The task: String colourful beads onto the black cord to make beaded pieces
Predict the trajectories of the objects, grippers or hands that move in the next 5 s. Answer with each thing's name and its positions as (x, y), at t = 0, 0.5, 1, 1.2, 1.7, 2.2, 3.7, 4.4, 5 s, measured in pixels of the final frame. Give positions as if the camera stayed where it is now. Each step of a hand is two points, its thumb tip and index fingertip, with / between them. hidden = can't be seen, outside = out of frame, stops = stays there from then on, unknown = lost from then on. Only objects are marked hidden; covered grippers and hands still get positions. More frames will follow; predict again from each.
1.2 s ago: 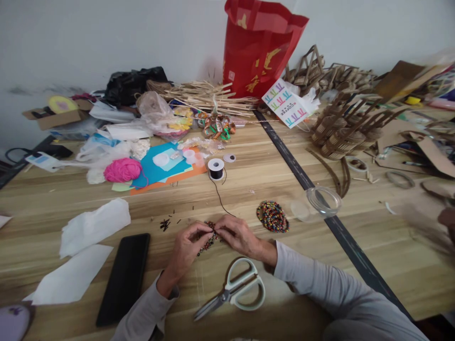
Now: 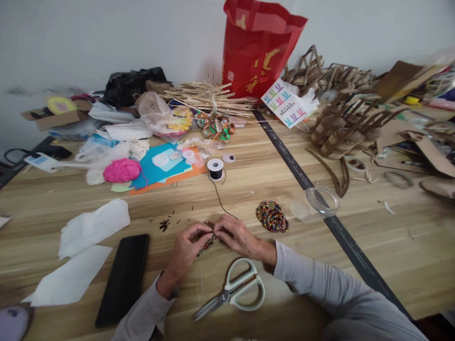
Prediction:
left hand: (212, 235)/(212, 234) (212, 235)/(211, 235) (211, 234)/(211, 237) (212, 234)/(211, 238) (211, 236)/(210, 240) (212, 236)/(212, 240) (220, 239)/(221, 244) (212, 233)/(217, 235) (210, 233)/(211, 234)
right hand: (217, 233)/(216, 236) (215, 236)/(216, 235) (215, 235)/(215, 235) (214, 240)/(214, 235) (224, 239)/(230, 242) (214, 241)/(214, 239) (220, 226)/(222, 224) (216, 231)/(218, 233) (217, 234)/(216, 237)

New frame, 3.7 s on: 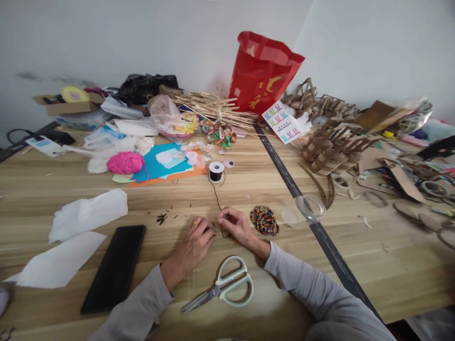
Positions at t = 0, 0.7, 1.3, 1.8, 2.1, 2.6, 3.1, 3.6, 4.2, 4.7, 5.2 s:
left hand: (215, 235)/(216, 240) (209, 228)/(213, 231) (207, 228)/(208, 229) stops
right hand: (218, 220)/(220, 220) (214, 226)/(214, 229) (214, 228)/(213, 232) stops

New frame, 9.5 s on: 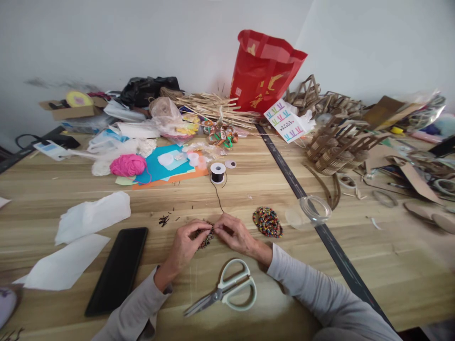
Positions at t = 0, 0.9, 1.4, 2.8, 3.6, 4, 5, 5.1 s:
left hand: (209, 230)/(213, 230) (209, 230)/(213, 230) (210, 231)/(212, 231) (201, 226)/(203, 224) (205, 233)/(206, 231) (209, 238)/(209, 236) stops

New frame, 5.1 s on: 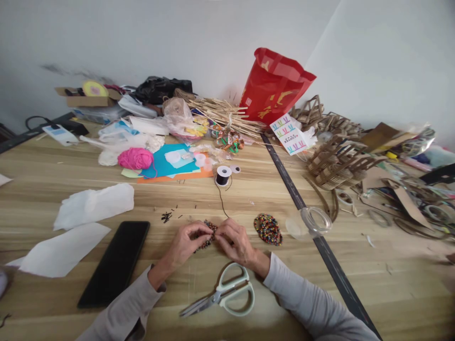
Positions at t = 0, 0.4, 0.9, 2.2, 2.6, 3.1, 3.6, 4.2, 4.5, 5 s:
right hand: (218, 237)/(216, 239) (218, 237)/(215, 241) (216, 238)/(214, 241) (217, 237)/(214, 236) (217, 238)/(215, 238) (215, 242)/(213, 236) (223, 241)/(229, 245) (216, 237)/(214, 238) (217, 236)/(214, 238) (225, 222)/(224, 227)

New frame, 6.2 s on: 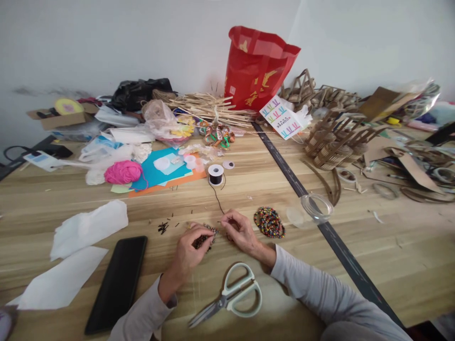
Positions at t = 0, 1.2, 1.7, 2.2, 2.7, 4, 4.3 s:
right hand: (223, 222)/(223, 226) (217, 237)/(216, 239) stops

